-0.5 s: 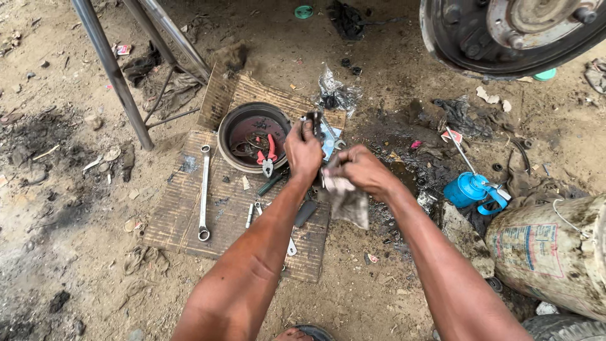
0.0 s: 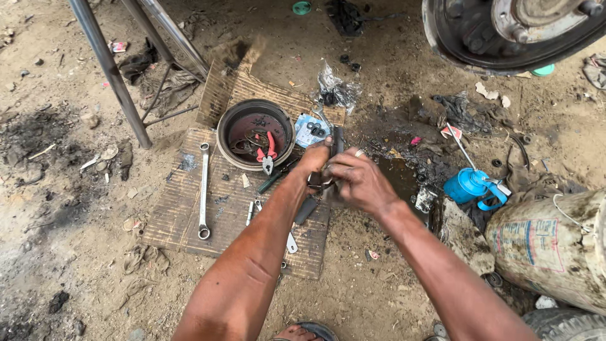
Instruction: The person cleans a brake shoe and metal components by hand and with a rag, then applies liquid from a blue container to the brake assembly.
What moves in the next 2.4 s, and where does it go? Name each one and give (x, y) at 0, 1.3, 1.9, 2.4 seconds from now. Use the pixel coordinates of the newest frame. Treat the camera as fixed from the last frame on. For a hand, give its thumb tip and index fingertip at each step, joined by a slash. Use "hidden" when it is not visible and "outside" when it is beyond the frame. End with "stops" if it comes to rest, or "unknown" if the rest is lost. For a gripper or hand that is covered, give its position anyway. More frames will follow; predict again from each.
dark metal brake shoe: (331, 156) (334, 168) (355, 168) (344, 164)
dirty gray rag: (333, 191) (359, 188) (366, 186) (391, 148)
left hand: (329, 136)/(337, 149) (343, 159)/(347, 167) (358, 158)/(365, 165) (348, 150)/(361, 155)
right hand: (344, 174)/(326, 173) (366, 186)/(351, 162) (376, 135)/(375, 128) (406, 133)/(398, 127)

